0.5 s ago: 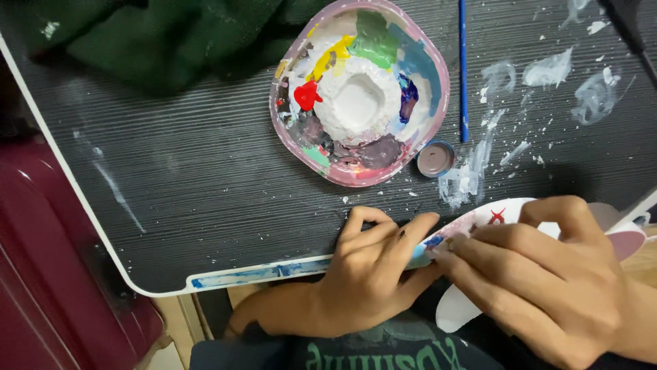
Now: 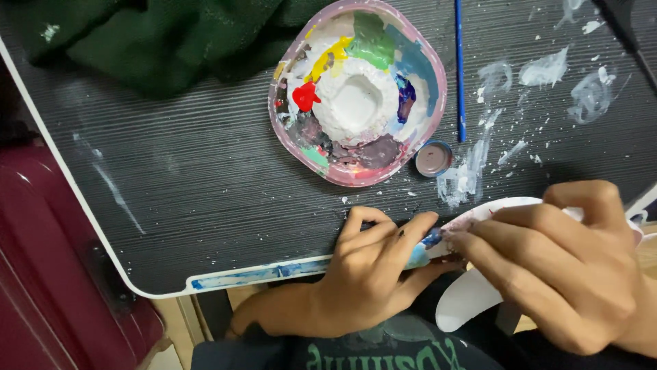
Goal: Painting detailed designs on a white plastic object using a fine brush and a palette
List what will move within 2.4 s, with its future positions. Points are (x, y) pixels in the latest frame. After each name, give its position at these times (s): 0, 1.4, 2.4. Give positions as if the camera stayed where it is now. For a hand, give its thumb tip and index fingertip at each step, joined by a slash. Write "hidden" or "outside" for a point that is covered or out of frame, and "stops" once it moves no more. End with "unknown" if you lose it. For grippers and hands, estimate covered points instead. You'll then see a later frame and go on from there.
small paint-stained tissue wad: (452, 235) (474, 224) hidden
right hand: (492, 286)/(460, 236) (507, 279)/(476, 230) (532, 273)/(496, 230)

